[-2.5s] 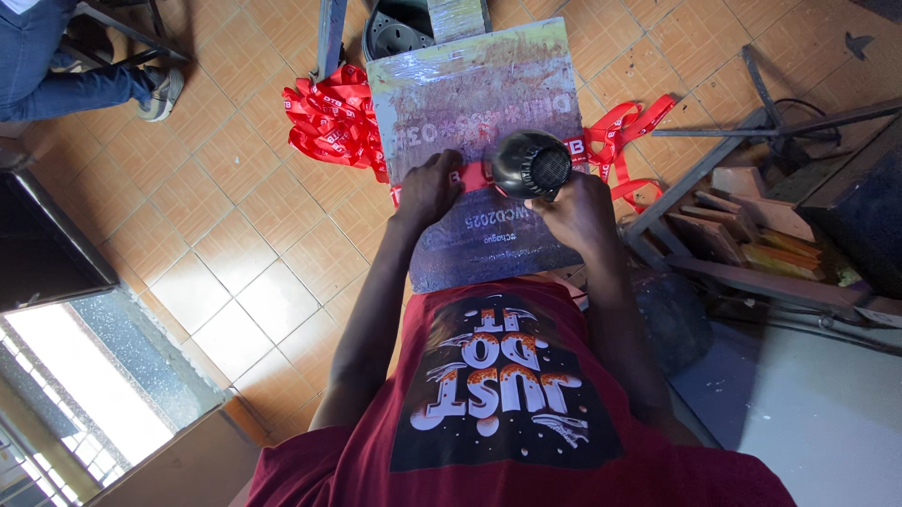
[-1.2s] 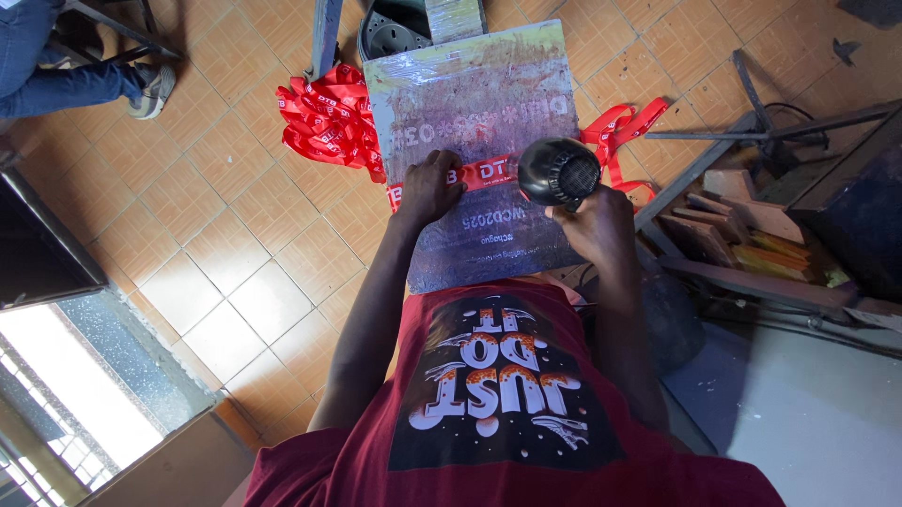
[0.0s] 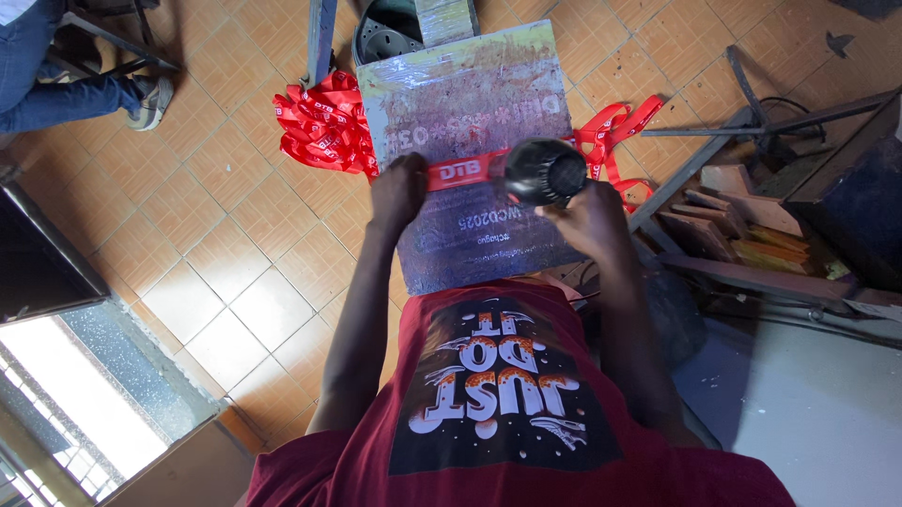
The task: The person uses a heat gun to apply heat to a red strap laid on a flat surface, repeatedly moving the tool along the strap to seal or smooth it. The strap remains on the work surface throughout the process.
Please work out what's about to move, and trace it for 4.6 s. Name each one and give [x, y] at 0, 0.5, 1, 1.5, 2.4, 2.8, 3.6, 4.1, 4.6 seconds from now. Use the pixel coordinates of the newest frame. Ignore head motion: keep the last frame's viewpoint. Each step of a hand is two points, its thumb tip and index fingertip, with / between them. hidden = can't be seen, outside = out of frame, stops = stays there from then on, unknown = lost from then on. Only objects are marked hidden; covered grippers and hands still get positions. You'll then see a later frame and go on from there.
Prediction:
black heat gun (hair dryer): [543, 172] [519, 162] [503, 179] [532, 164] [517, 170] [551, 160] [550, 167] [542, 177] [517, 177]
long red printed strap: [468, 170] [467, 175] [449, 174] [474, 169] [459, 172] [471, 176] [485, 177] [481, 178] [466, 183]
left hand: [424, 177]/[428, 171] [456, 178]/[455, 162] [441, 169]/[432, 167] [449, 182]/[434, 167] [441, 169]/[435, 167] [416, 188]/[408, 185] [460, 197]/[459, 176] stops
right hand: [540, 207]/[557, 208] [520, 201]/[543, 202] [506, 211]/[533, 213] [531, 200]/[552, 202] [519, 209]/[537, 208] [545, 201]/[560, 199] [549, 204]/[565, 207] [546, 210]/[561, 213] [523, 212]/[542, 211]

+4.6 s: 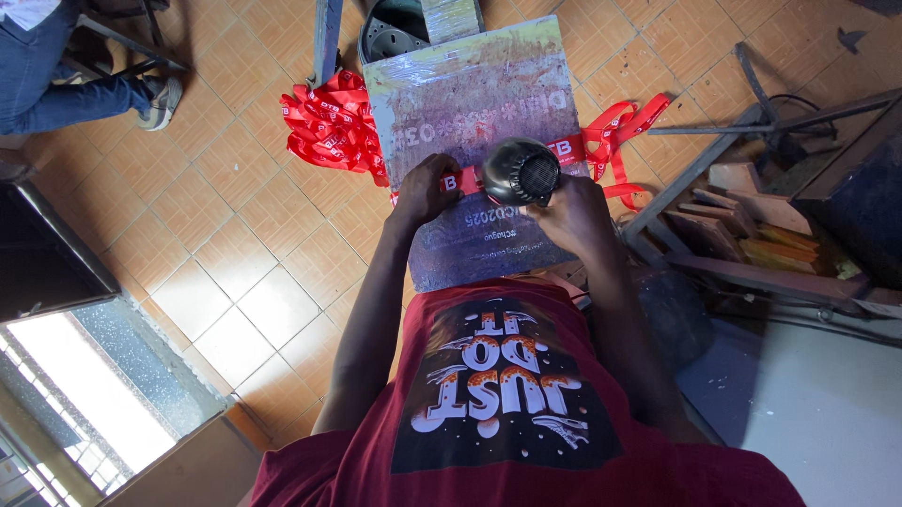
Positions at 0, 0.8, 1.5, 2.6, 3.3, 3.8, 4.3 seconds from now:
black heat gun (hair dryer): [519, 172] [548, 169] [568, 161] [550, 167] [557, 166] [554, 172] [567, 162]
long red printed strap: [469, 179] [484, 175] [485, 177] [486, 172] [487, 172] [486, 173] [490, 166]
left hand: [461, 197]/[456, 170] [461, 198]/[456, 171] [439, 187]/[442, 178] [465, 187]/[453, 171] [462, 185]/[453, 171] [455, 180]/[452, 171] [462, 173]/[468, 165]
right hand: [525, 207]/[544, 206] [551, 202]/[568, 203] [564, 195]/[583, 199] [552, 199]/[573, 200] [551, 201]/[575, 202] [553, 204]/[573, 202] [562, 200]/[584, 199]

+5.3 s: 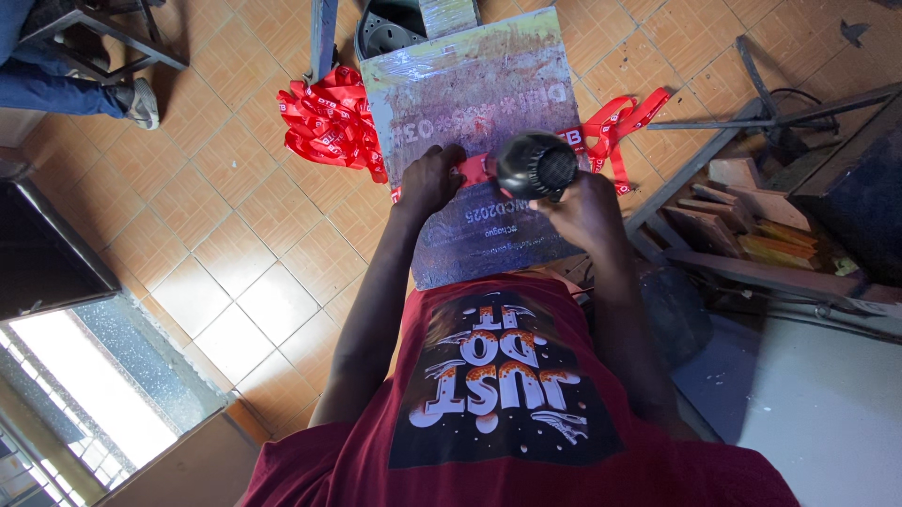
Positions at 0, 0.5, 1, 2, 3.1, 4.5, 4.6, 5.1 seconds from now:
black heat gun (hair dryer): [536, 166] [567, 158] [549, 163] [543, 157] [546, 154] [528, 161] stops
left hand: [458, 177]/[463, 158] [460, 179]/[461, 158] [460, 179]/[459, 159] [453, 182]/[455, 162] [434, 173]/[431, 159] [453, 178]/[435, 159] stops
right hand: [539, 199]/[553, 200] [565, 195]/[584, 198] [549, 199]/[564, 197] [542, 197]/[554, 193] [544, 191]/[559, 188] [530, 194]/[548, 195] stops

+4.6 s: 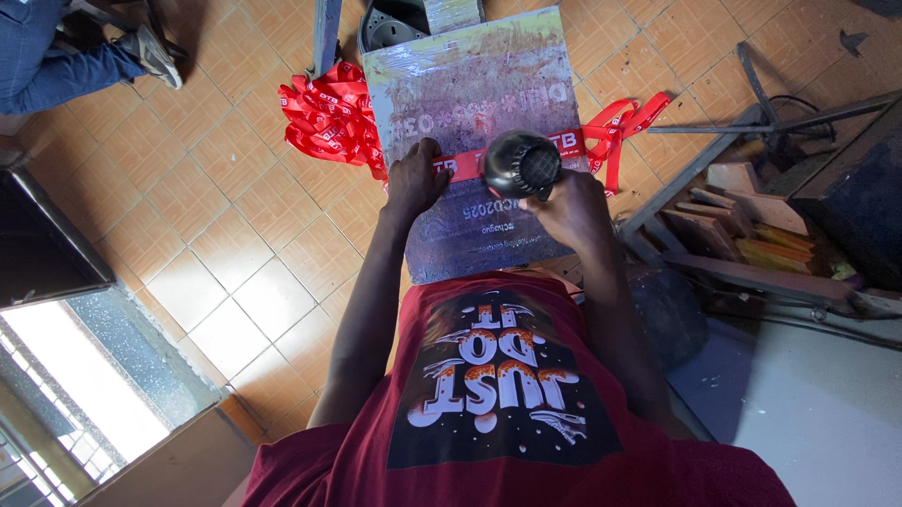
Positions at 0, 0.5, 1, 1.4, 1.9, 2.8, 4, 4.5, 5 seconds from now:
black heat gun (hair dryer): [520, 165] [524, 161] [543, 162] [541, 155] [544, 154] [511, 169] [514, 168] [546, 170] [580, 154]
left hand: [453, 174]/[437, 154] [452, 174]/[436, 154] [453, 175]/[438, 155] [472, 166]/[465, 147] [442, 169]/[435, 156] [449, 186]/[441, 167] [448, 186]/[440, 166] [450, 184]/[443, 167] [476, 166]/[469, 153]
right hand: [526, 199]/[543, 199] [529, 196]/[546, 196] [544, 196]/[563, 196] [541, 192]/[559, 192] [544, 190]/[560, 192] [518, 203]/[536, 201] [521, 201]/[537, 196] [545, 202]/[571, 202] [543, 192]/[559, 187]

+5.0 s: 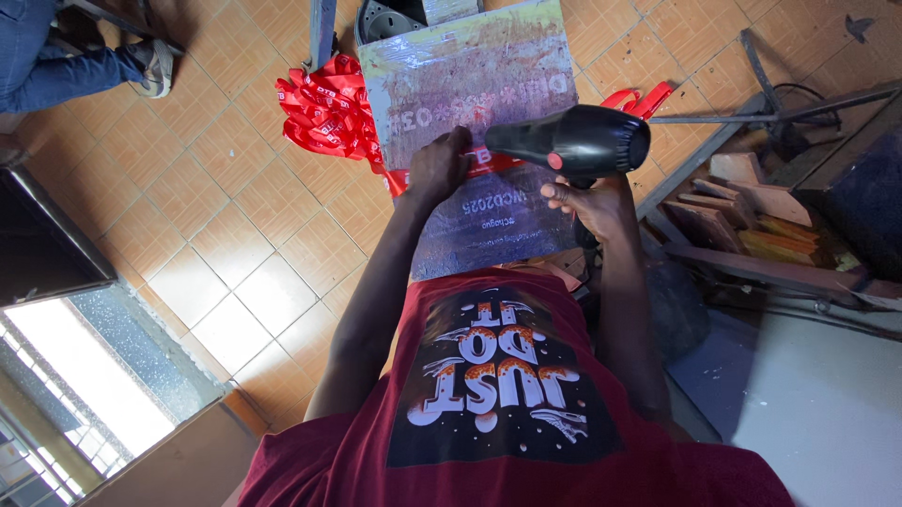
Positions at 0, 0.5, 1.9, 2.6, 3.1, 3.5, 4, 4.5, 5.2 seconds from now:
black heat gun (hair dryer): [581, 144] [525, 153] [544, 149] [524, 166] [536, 151] [549, 147] [533, 150] [525, 157] [548, 148]
long red printed strap: [482, 161] [457, 166] [472, 160] [461, 163] [479, 156] [467, 162] [470, 160] [460, 163] [475, 157]
left hand: [474, 158]/[468, 144] [423, 179]/[416, 164] [440, 169]/[429, 152] [441, 170]/[431, 154] [465, 160]/[460, 140] [417, 172]/[407, 163] [447, 165]/[435, 151] [440, 159]/[432, 150] [440, 160]/[432, 150]
right hand: [543, 183]/[559, 178] [526, 183]/[542, 179] [541, 184]/[562, 167] [525, 199]/[540, 192] [535, 185]/[551, 175] [546, 179]/[562, 177] [531, 184]/[551, 177] [524, 190]/[540, 188] [546, 185]/[560, 180]

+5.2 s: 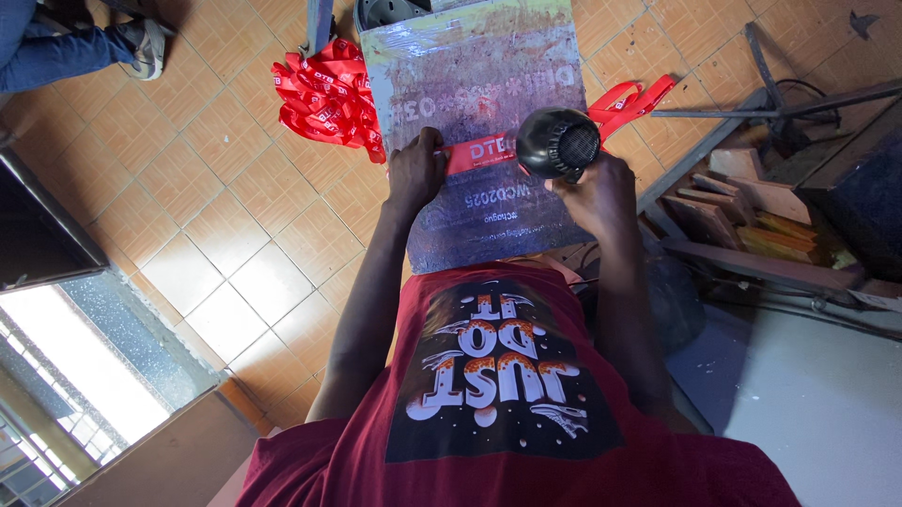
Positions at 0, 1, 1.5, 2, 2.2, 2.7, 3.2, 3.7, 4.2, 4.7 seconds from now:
black heat gun (hair dryer): [557, 145] [566, 135] [507, 153] [538, 152] [507, 155] [550, 156] [501, 155] [534, 161] [567, 140] [505, 158]
long red printed strap: [481, 152] [490, 143] [452, 167] [472, 160] [453, 166] [474, 160] [449, 167] [474, 159] [475, 153] [448, 165]
left hand: [445, 154]/[437, 144] [457, 146]/[456, 133] [437, 167]/[428, 153] [441, 159]/[429, 147] [442, 160]/[428, 148] [432, 151]/[428, 150] [434, 154]/[429, 149] [458, 160]/[449, 148] [412, 158]/[413, 152] [436, 164]/[430, 153]
right hand: [554, 183]/[568, 178] [561, 175]/[578, 167] [517, 184]/[529, 177] [535, 185]/[555, 178] [516, 188]/[533, 183] [551, 189]/[570, 183] [513, 190]/[525, 180] [537, 192]/[556, 184] [566, 176]/[586, 171] [519, 192]/[533, 184]

